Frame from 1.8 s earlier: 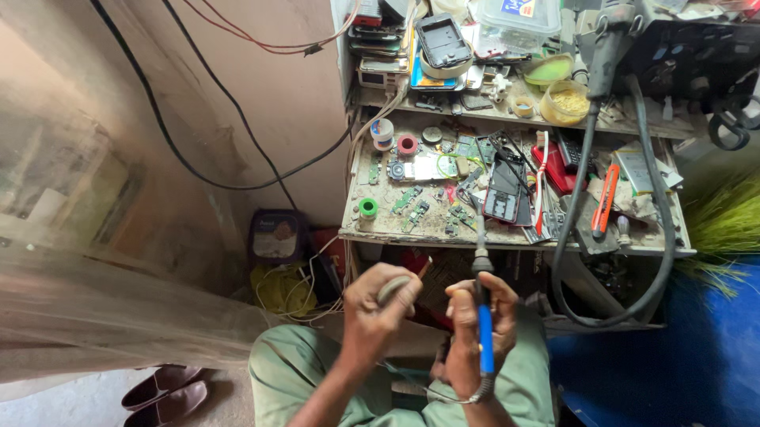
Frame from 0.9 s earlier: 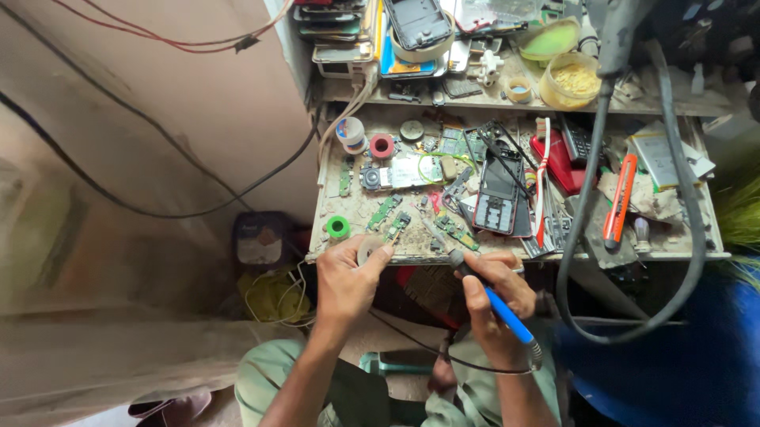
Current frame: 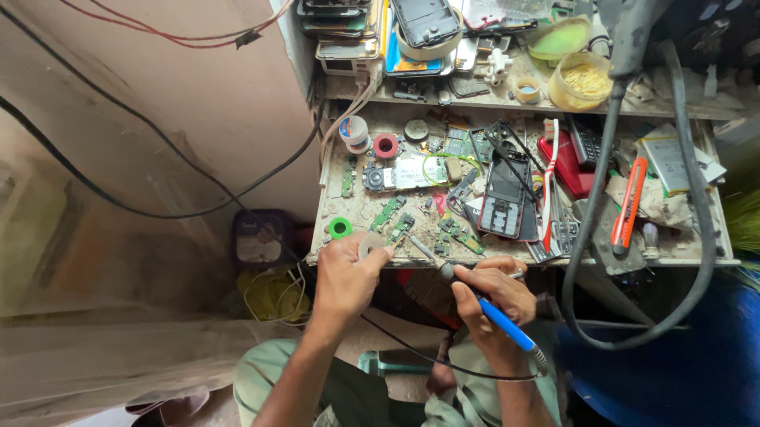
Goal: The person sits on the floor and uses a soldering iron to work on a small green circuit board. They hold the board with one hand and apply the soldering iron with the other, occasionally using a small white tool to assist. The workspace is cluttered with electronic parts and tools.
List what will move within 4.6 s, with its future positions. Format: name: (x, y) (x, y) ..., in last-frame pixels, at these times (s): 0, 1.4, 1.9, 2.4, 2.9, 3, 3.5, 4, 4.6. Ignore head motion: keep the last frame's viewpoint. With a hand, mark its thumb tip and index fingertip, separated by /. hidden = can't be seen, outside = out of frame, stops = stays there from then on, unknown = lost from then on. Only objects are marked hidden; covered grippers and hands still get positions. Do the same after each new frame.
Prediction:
blue-handled soldering iron: (475, 298) (467, 301) (464, 303) (465, 305) (470, 298) (476, 299) (468, 300) (461, 306) (469, 302)
left hand: (386, 249)/(380, 264) (379, 249)/(368, 262) (381, 249)/(374, 257) (382, 250)/(376, 242) (382, 248)/(375, 251) (380, 246)/(378, 249) (378, 244)/(376, 255) (380, 246)/(375, 252) (382, 253)/(378, 249)
right hand: (454, 283)/(460, 268) (447, 291)/(446, 275) (442, 292)/(442, 276) (443, 292)/(444, 278) (450, 290)/(449, 274) (455, 288)/(455, 272) (446, 289)/(445, 273) (439, 292)/(438, 278) (448, 291)/(446, 275)

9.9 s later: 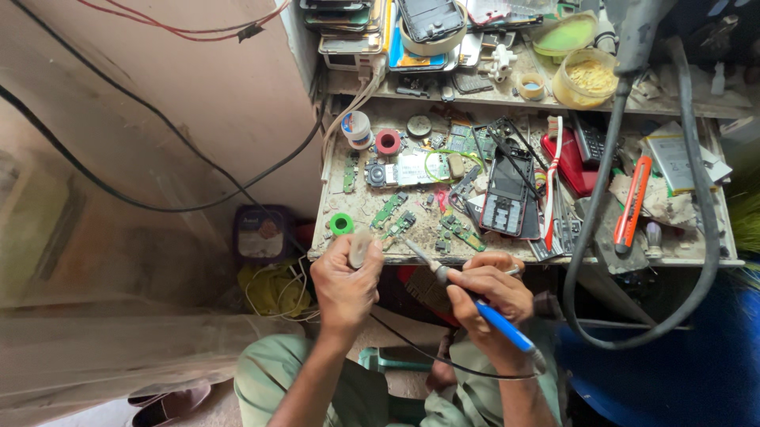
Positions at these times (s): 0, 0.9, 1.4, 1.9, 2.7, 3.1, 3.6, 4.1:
blue-handled soldering iron: (473, 300) (471, 297) (468, 296) (469, 295) (469, 296) (476, 293) (478, 293) (484, 275)
small white spool of desoldering wick: (360, 249) (368, 251) (367, 251) (366, 249) (366, 249) (363, 247) (361, 248) (351, 268)
left hand: (376, 241)/(377, 251) (382, 242)/(382, 254) (381, 243)/(381, 254) (381, 243)/(380, 251) (380, 241)/(380, 244) (378, 240)/(380, 250) (378, 240)/(380, 246) (371, 261)/(375, 255)
right hand: (452, 288)/(452, 274) (449, 285)/(450, 271) (450, 285)/(449, 270) (449, 281)/(450, 270) (449, 281)/(449, 271) (456, 279)/(456, 265) (457, 281)/(459, 267) (462, 276)/(473, 246)

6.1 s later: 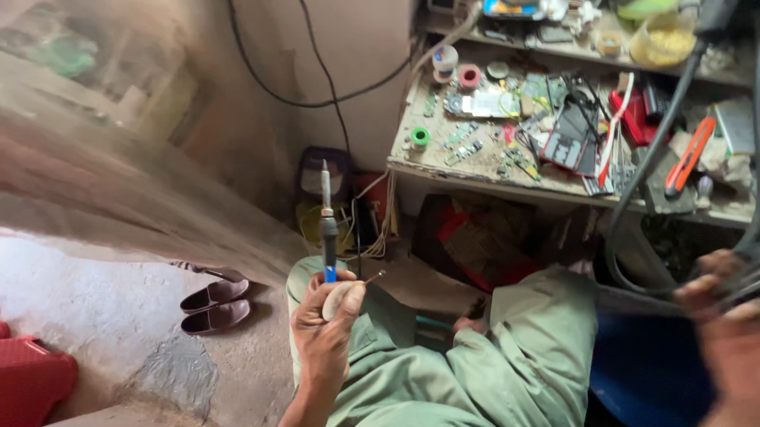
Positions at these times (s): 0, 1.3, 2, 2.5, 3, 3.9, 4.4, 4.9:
blue-handled soldering iron: (329, 247) (352, 261) (346, 257) (362, 256) (363, 263) (372, 273) (395, 261) (409, 282)
small white spool of desoldering wick: (340, 299) (361, 311) (353, 308) (372, 308) (366, 318) (378, 323) (388, 315) (398, 342)
black-handled scissors: hidden (418, 351) (429, 347) hidden hidden outside hidden hidden
left hand: (361, 295)/(362, 292) (377, 303)/(377, 301) (374, 303)/(372, 300) (385, 307)/(381, 301) (382, 312)/(377, 305) (386, 317)/(379, 307) (410, 311)/(406, 310) (427, 338)/(424, 331)
right hand: (701, 341)/(693, 330) (421, 391)/(402, 348) (430, 385)/(418, 348) unknown

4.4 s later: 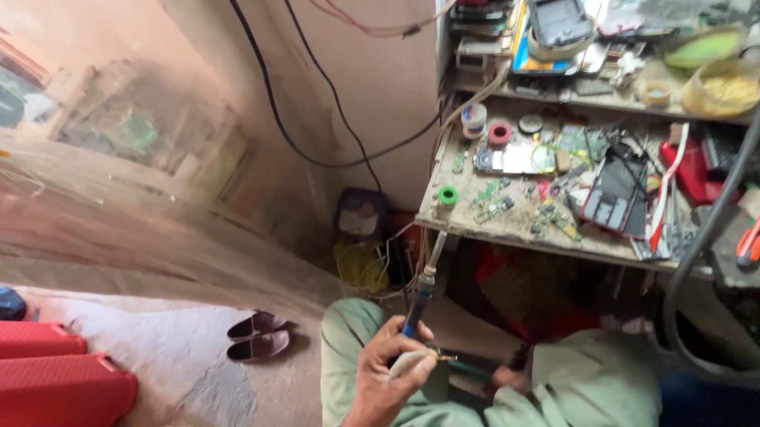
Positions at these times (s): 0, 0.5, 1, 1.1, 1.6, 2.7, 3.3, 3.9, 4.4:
blue-handled soldering iron: (418, 306) (430, 329) (475, 343) (486, 346) (600, 325) (571, 277) stops
small white spool of desoldering wick: (410, 363) (418, 393) (454, 398) (466, 404) (471, 363) (489, 229) stops
left hand: (432, 360)/(428, 359) (449, 391)/(446, 383) (478, 407)/(478, 394) (488, 412)/(485, 399) (496, 358)/(493, 344) (494, 224)/(492, 215) stops

